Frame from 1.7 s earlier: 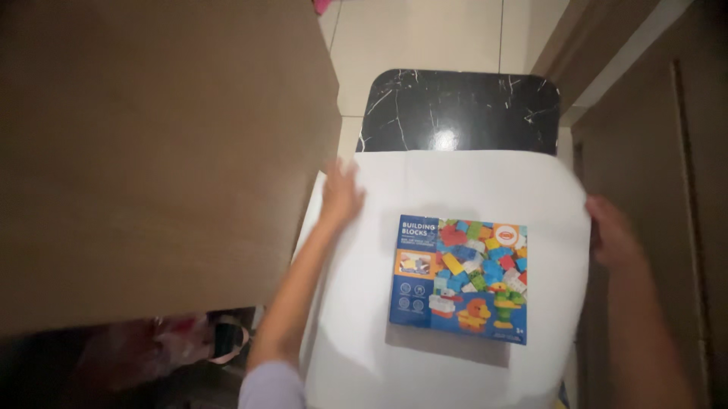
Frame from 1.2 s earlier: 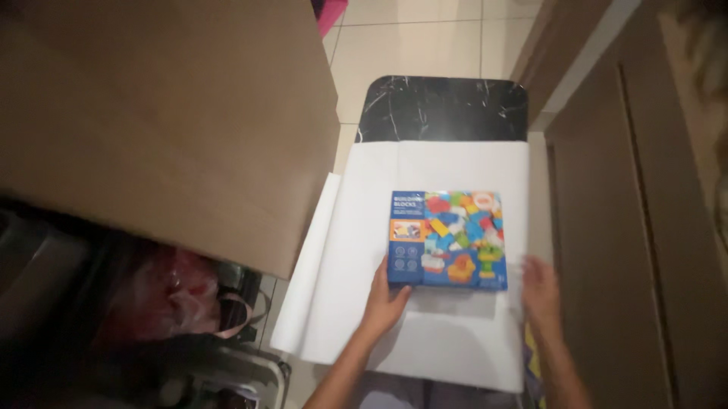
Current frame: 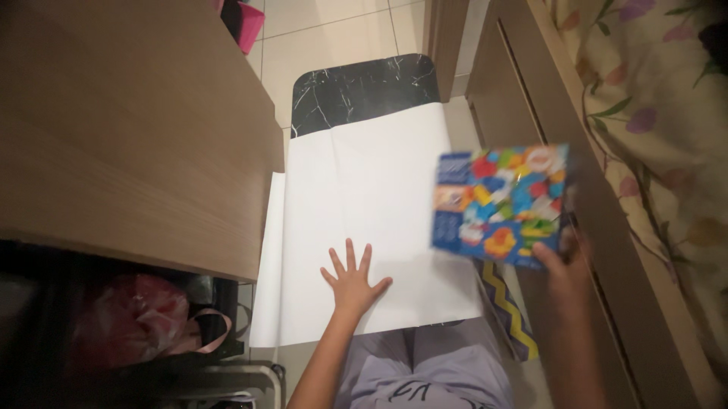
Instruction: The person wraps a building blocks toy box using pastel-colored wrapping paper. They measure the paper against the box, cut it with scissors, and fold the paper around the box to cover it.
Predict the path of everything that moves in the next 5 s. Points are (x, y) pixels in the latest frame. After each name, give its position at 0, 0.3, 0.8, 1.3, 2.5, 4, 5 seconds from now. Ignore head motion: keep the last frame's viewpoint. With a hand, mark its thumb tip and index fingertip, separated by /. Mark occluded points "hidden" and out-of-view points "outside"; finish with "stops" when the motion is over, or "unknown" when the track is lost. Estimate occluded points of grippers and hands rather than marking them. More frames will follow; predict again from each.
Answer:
blue building blocks box: (498, 206) (524, 201) (521, 249) (500, 262) stops
pastel wrapping paper with white back: (370, 227) (370, 223) (368, 212) (371, 194) (380, 180) (366, 197) (361, 197)
left hand: (391, 281)/(367, 245) (394, 278)/(369, 244) (416, 245)/(383, 222) (366, 271)/(344, 243) (305, 282)/(309, 271) (266, 289)/(258, 278) (380, 253)/(361, 228)
right hand: (537, 247)/(560, 231) (508, 237)/(563, 217) (503, 247)/(502, 258) (490, 177)/(497, 163) (472, 281)/(465, 276) (481, 213)/(486, 211) (471, 221)/(483, 218)

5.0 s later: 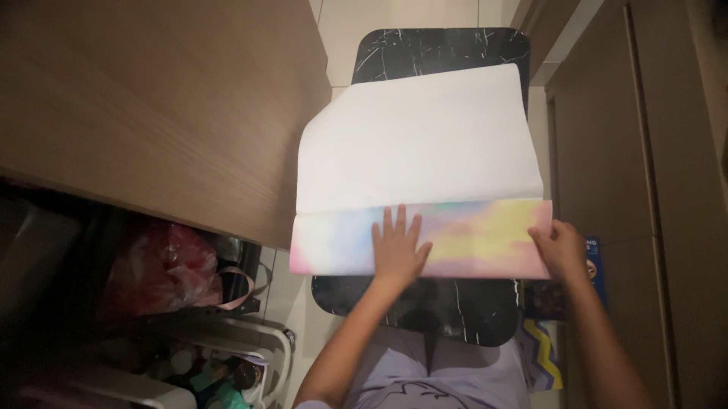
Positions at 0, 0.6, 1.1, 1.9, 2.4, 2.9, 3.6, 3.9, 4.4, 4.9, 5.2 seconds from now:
pastel wrapping paper with white back: (419, 180) (422, 179) (422, 178) (421, 176) (427, 178) (431, 183) (438, 186) (442, 179) stops
left hand: (429, 244)/(414, 214) (427, 250)/(410, 220) (427, 250)/(409, 216) (432, 253)/(407, 213) (427, 245)/(410, 210) (451, 272)/(453, 242) (438, 309)/(449, 286) (381, 280)/(380, 257) (359, 278)/(340, 250) (349, 272)/(325, 249) (322, 262)/(310, 269)
right hand: (531, 231)/(544, 231) (532, 221)/(538, 224) (532, 221)/(542, 229) (531, 222)/(552, 219) (405, 299)/(420, 260) (499, 288)/(523, 262) (441, 316)/(457, 287) (445, 315)/(460, 286) (467, 299)/(477, 275) (410, 302)/(413, 271) (408, 302)/(411, 272)

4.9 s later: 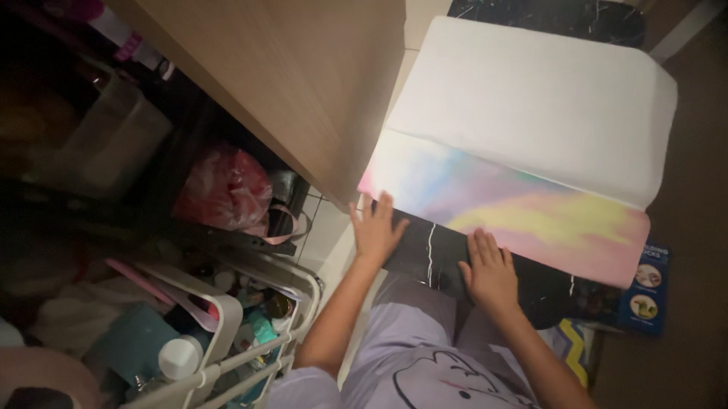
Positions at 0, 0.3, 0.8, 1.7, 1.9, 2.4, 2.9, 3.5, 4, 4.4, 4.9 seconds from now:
pastel wrapping paper with white back: (522, 144) (522, 144) (517, 144) (522, 144) (511, 147) (517, 146) (525, 146) (503, 147) (517, 146) (535, 165) (521, 152)
left hand: (405, 223)/(386, 196) (379, 209)/(364, 215) (354, 190)/(357, 191) (459, 250)/(457, 218) (449, 240)/(442, 213) (520, 282)/(531, 245) (515, 291)/(540, 269) (460, 260)/(472, 240) (414, 207)/(394, 182) (469, 218)/(444, 182) (538, 293)/(545, 254)
right hand: (461, 263)/(471, 234) (459, 263)/(470, 235) (458, 261)/(468, 234) (570, 289)/(595, 279) (594, 279)/(589, 272) (574, 282)/(581, 283) (547, 276)/(613, 275) (568, 286)/(560, 280) (572, 287)/(575, 288) (575, 319)/(574, 323) (724, 297)/outside

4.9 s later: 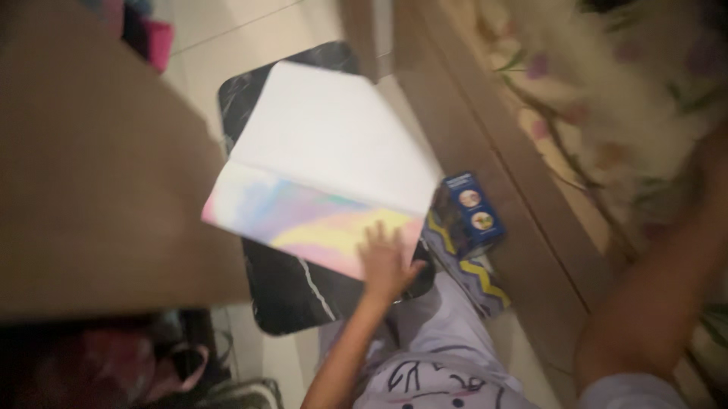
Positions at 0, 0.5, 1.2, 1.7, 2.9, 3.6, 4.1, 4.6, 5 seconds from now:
pastel wrapping paper with white back: (323, 170) (340, 172) (346, 172) (327, 195) (312, 191) (314, 180) (336, 208) (344, 205) (339, 190)
orange-handled scissors: hidden hidden (447, 176) (373, 222) (441, 205) (412, 272) (420, 306) (471, 246) (468, 213)
left hand: (412, 261)/(396, 230) (417, 280)/(407, 252) (359, 276)/(354, 267) (306, 314)/(304, 301) (365, 277)/(342, 247) (355, 312)/(329, 286) (378, 346)/(374, 346) (310, 293)/(279, 296) (294, 303)/(290, 306)
right hand: (494, 185)/(501, 183) (490, 178)/(494, 169) (474, 205)/(473, 191) (397, 251)/(384, 247) (428, 219)/(436, 196) (415, 284)/(414, 286) (429, 317)/(422, 324) (457, 256)/(460, 266) (448, 223)/(460, 216)

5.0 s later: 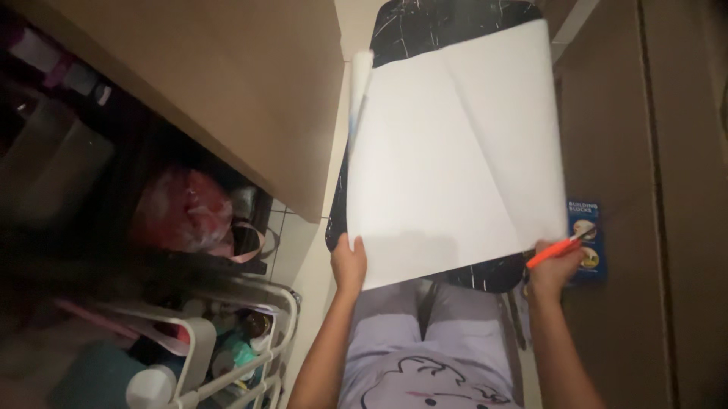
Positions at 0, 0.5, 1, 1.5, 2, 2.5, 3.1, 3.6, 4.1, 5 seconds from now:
pastel wrapping paper with white back: (455, 157) (439, 149) (435, 163) (443, 168) (447, 174) (448, 177) (446, 178) (446, 177) stops
orange-handled scissors: (569, 242) (554, 215) (482, 283) (460, 328) (446, 318) (439, 308) (438, 309) (439, 308) (437, 310) (435, 288)
left hand: (358, 238)/(352, 239) (349, 252)/(343, 258) (393, 292)/(389, 294) (377, 270)/(388, 280) (382, 270)/(394, 281) (385, 274)/(400, 285) (385, 276)/(399, 287) stops
right hand: (540, 241)/(557, 241) (531, 222)/(553, 226) (479, 291)/(472, 299) (462, 333)/(457, 350) (448, 322)/(436, 334) (444, 314)/(431, 329) (441, 315)/(431, 331) (439, 313)/(435, 333) (436, 314)/(432, 336) (437, 293)/(430, 311)

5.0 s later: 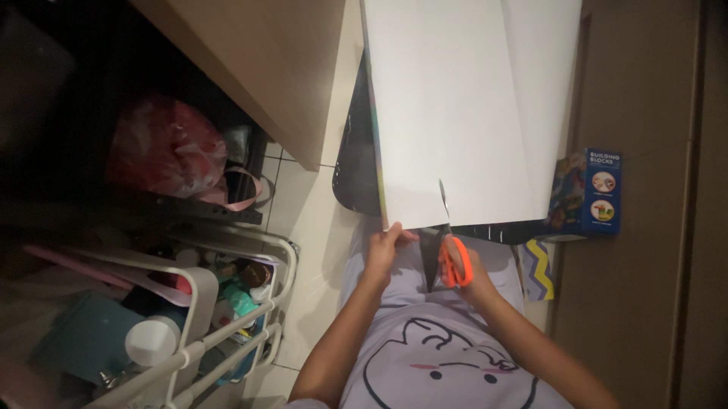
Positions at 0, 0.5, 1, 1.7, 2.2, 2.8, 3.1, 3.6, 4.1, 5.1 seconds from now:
orange-handled scissors: (449, 234) (448, 229) (448, 224) (448, 214) (449, 210) (445, 202) (444, 199) (441, 185) (441, 173) (432, 159)
right hand: (452, 238)/(442, 257) (447, 234)/(443, 256) (445, 227)/(443, 251) (445, 216)/(444, 236) (445, 213)/(447, 236) (442, 204)/(439, 226) (438, 202)/(439, 224) (435, 187)/(432, 212) (434, 174)/(434, 207) (427, 161)/(428, 192)

